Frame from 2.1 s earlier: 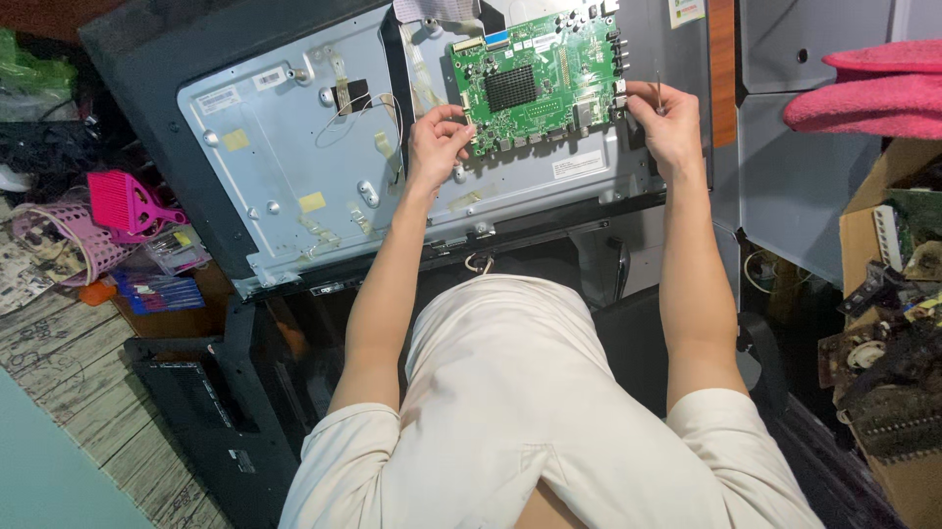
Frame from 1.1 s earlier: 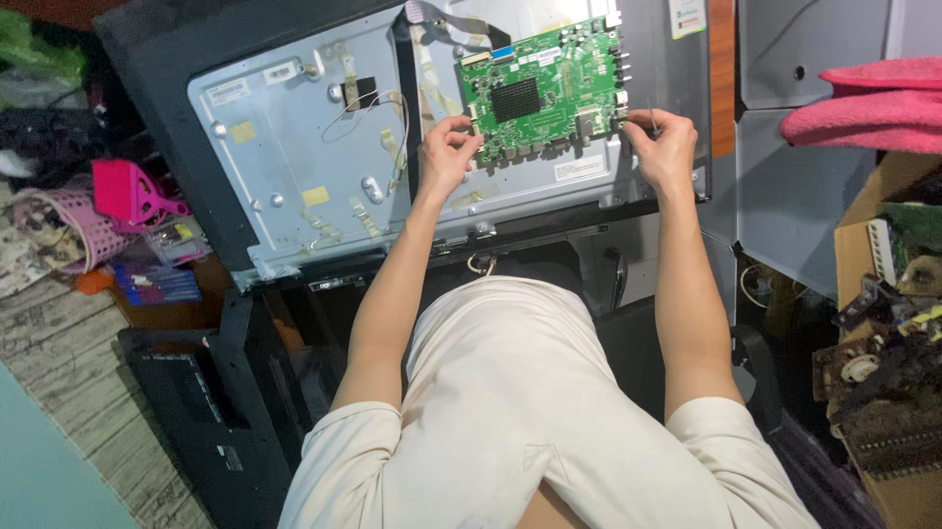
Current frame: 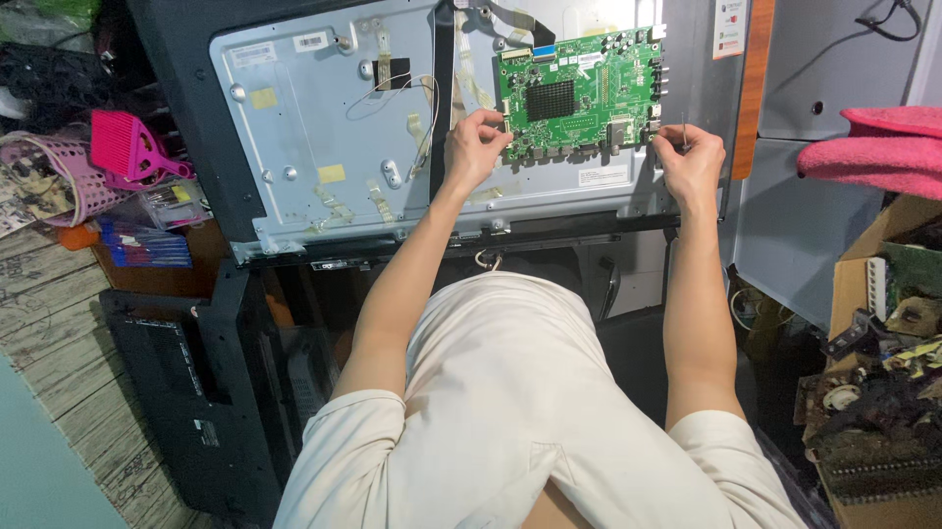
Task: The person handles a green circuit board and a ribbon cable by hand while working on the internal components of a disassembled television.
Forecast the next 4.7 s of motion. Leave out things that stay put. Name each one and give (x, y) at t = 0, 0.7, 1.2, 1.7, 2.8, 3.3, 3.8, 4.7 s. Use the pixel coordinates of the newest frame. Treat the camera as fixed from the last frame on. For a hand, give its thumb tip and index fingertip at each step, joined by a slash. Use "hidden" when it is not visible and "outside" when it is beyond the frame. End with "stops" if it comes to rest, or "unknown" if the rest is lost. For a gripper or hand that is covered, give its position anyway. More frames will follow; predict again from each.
black and white ribbon cable: (445, 44) (445, 44) (445, 44) (450, 42) (444, 70) (447, 75) (483, 38) (497, 39)
thin metal tool: (684, 135) (681, 135) (689, 144) (586, 100) hidden hidden hidden outside
left hand: (507, 137)/(501, 121) (505, 139)/(502, 119) (468, 120)/(459, 103) (453, 53)/(434, 24) (437, 52)/(436, 65) (442, 60)/(428, 50) (485, 45)/(469, 12) (489, 43)/(476, 38)
right hand: (658, 139)/(659, 132) (656, 140)/(658, 131) (668, 139)/(665, 140) (571, 96)/(568, 92) (546, 68)/(543, 30) (538, 53)/(534, 33) (548, 27)/outside (527, 34)/(520, 15)

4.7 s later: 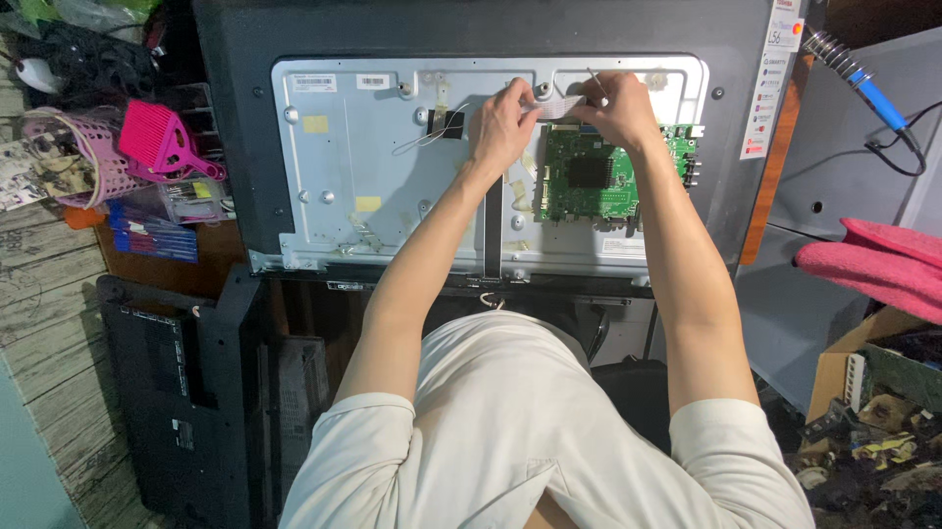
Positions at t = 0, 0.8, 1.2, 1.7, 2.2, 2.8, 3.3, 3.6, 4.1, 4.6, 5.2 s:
black and white ribbon cable: (548, 109) (489, 212) (488, 218) (488, 215) (488, 210) (490, 207) (493, 192) (492, 190) (490, 200) (494, 212) (494, 201)
thin metal tool: (596, 82) (575, 134) (578, 130) (577, 133) (583, 123) (588, 111) (588, 107) stops
left hand: (539, 110)/(529, 105) (556, 114)/(563, 99) (563, 119)/(562, 118) (566, 127)/(583, 120) (564, 121)/(597, 106) (550, 109)/(586, 93) (561, 114)/(570, 112) (558, 116)/(568, 118) (555, 101)/(557, 106) (560, 99)/(560, 104) (563, 106)/(563, 113)
right hand: (576, 109)/(572, 91) (590, 135)/(582, 134) (586, 135)/(592, 125) (588, 131)/(590, 121) (583, 125)/(580, 114) (574, 118)/(575, 119) (574, 115)/(578, 121) (575, 114)/(574, 118) (573, 112)/(576, 118) (568, 117)/(577, 119) (567, 118)/(576, 118)

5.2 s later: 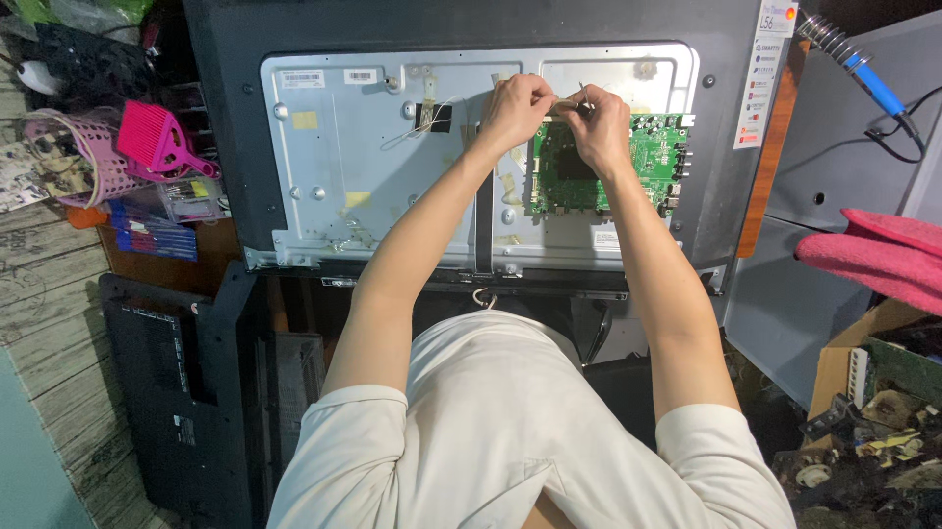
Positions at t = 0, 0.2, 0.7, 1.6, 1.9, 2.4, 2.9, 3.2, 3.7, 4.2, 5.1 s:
black and white ribbon cable: (484, 194) (484, 192) (482, 190) (482, 128) (479, 120) (480, 116) (482, 115) (481, 120) (482, 182) (484, 197) (480, 124)
thin metal tool: (583, 93) (579, 97) (564, 117) (576, 94) (576, 92) (574, 75) (588, 71) (584, 71) stops
left hand: (553, 96)/(554, 103) (543, 93)/(554, 104) (556, 110)/(555, 118) (554, 74)/(554, 78) (562, 70)/(559, 73) (554, 87)/(556, 65) (552, 86)/(562, 51) (543, 89)/(543, 57) (534, 104)/(514, 77) (531, 99)/(516, 80) (562, 131)/(550, 120)
right hand: (557, 108)/(566, 108) (563, 112)/(566, 107) (561, 117)/(562, 110) (559, 110)/(579, 118) (557, 109)/(568, 100) (570, 93)/(577, 89) (561, 95)/(582, 91) (568, 87)/(579, 88) (568, 88)/(572, 92) (567, 87)/(573, 92) (559, 77)/(578, 88)

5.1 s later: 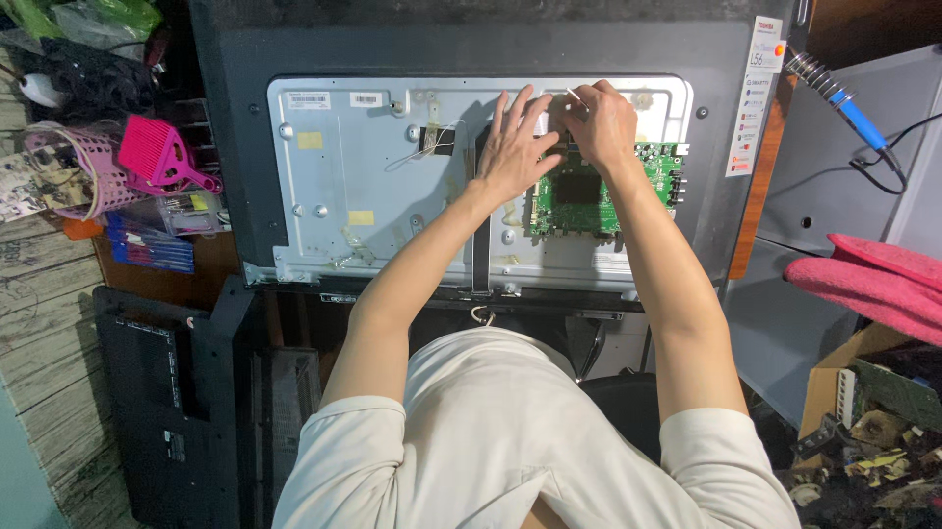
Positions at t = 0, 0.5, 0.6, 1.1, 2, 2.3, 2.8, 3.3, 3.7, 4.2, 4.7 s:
black and white ribbon cable: (481, 147) (482, 228) (481, 230) (484, 153) (484, 149) (481, 150) (483, 160) (484, 155) (482, 159) (477, 168) (483, 168)
thin metal tool: (575, 97) (584, 75) (587, 75) (637, 116) (566, 238) (546, 242) (559, 262) (580, 245) (568, 250) (513, 269) (501, 268)
left hand: (561, 156)/(549, 145) (562, 151)/(547, 154) (558, 152)/(551, 135) (569, 130)/(559, 102) (573, 139)/(560, 100) (563, 145)/(554, 110) (559, 148)/(557, 116) (515, 208)/(517, 196) (490, 245)/(491, 225) (488, 266)/(484, 233) (482, 251)/(467, 215)
right hand: (558, 104)/(577, 115) (557, 100)/(569, 102) (558, 101)/(569, 98) (613, 114)/(605, 133) (554, 229)/(547, 241) (534, 237)/(532, 253) (551, 255)/(542, 265) (561, 236)/(556, 242) (549, 246)/(545, 250) (494, 271)/(499, 259) (475, 270)/(494, 256)

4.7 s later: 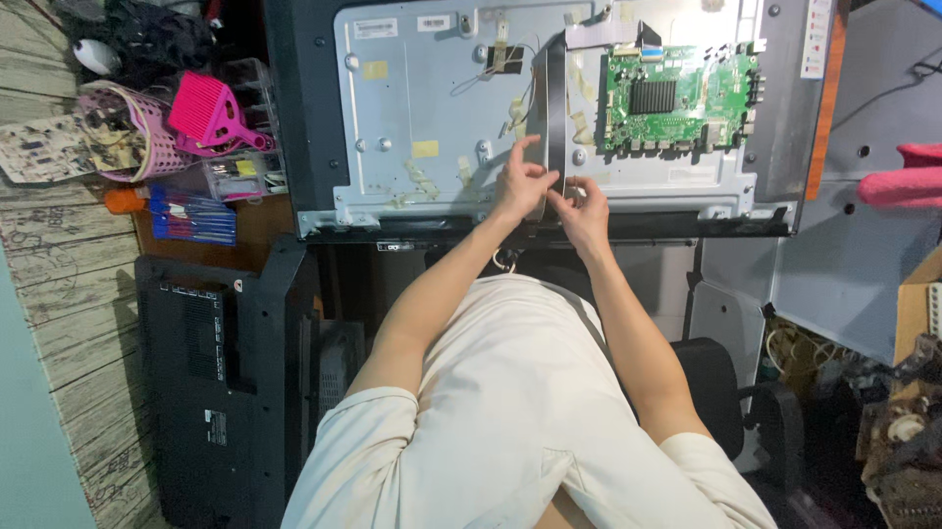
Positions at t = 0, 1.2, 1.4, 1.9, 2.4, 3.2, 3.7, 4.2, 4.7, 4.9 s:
black and white ribbon cable: (556, 81) (548, 134) (551, 144) (549, 156) stops
thin metal tool: (574, 191) (597, 214) (607, 235) (594, 231) (568, 208) (564, 210) (566, 215) (561, 213) (554, 210) (553, 211)
left hand: (555, 173)/(537, 137) (544, 218)/(538, 211) (544, 217)/(540, 211) (543, 215)/(543, 211) (542, 216)/(538, 219) (544, 220)/(546, 219) (542, 221)/(545, 221) (538, 237)/(536, 229) stops
right hand: (547, 194)/(565, 181) (588, 211)/(584, 234) (597, 235)/(583, 247) (581, 235)/(584, 247) (555, 216)/(563, 207) (563, 220)/(561, 216) (562, 221)/(560, 218) (555, 220)/(559, 216) (537, 219)/(563, 217) (536, 217)/(563, 217)

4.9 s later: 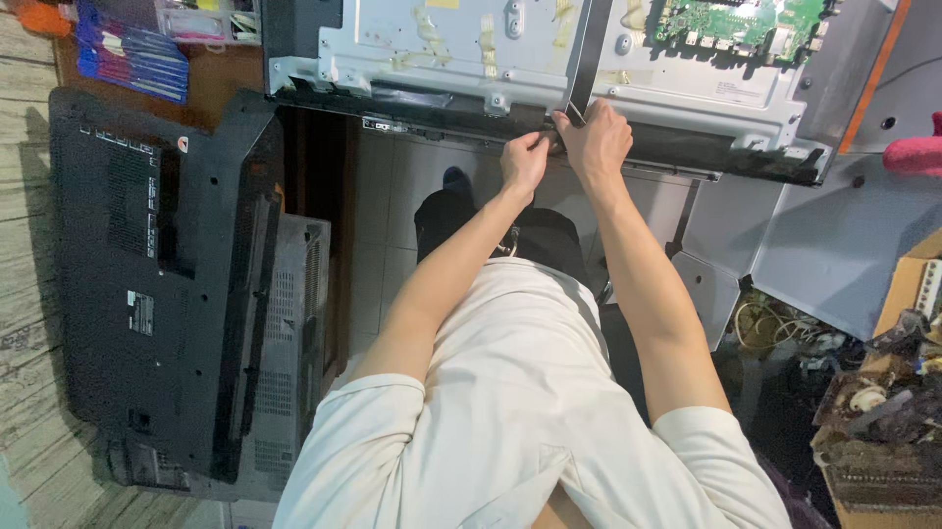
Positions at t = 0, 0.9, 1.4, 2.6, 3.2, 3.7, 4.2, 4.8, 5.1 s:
black and white ribbon cable: (592, 41) (593, 33) (597, 21) (602, 9) (604, 2) outside (606, 4) outside outside
thin metal tool: (577, 112) (574, 113) (575, 119) (573, 125) (577, 120) (579, 123) (620, 116) (638, 19) hidden
left hand: (551, 138)/(549, 135) (540, 114)/(560, 134) (547, 118)/(560, 136) (555, 117)/(560, 133) (555, 124)/(561, 143) (563, 123)/(561, 132) (549, 124)/(559, 116) (566, 72)/(578, 59) (591, 4)/outside
right hand: (557, 117)/(587, 122) (558, 121)/(583, 127) (560, 120)/(585, 126) (559, 123)/(587, 127) (562, 122)/(590, 125) (565, 120)/(592, 126) (614, 117)/(607, 112) (614, 25)/(624, 14) outside

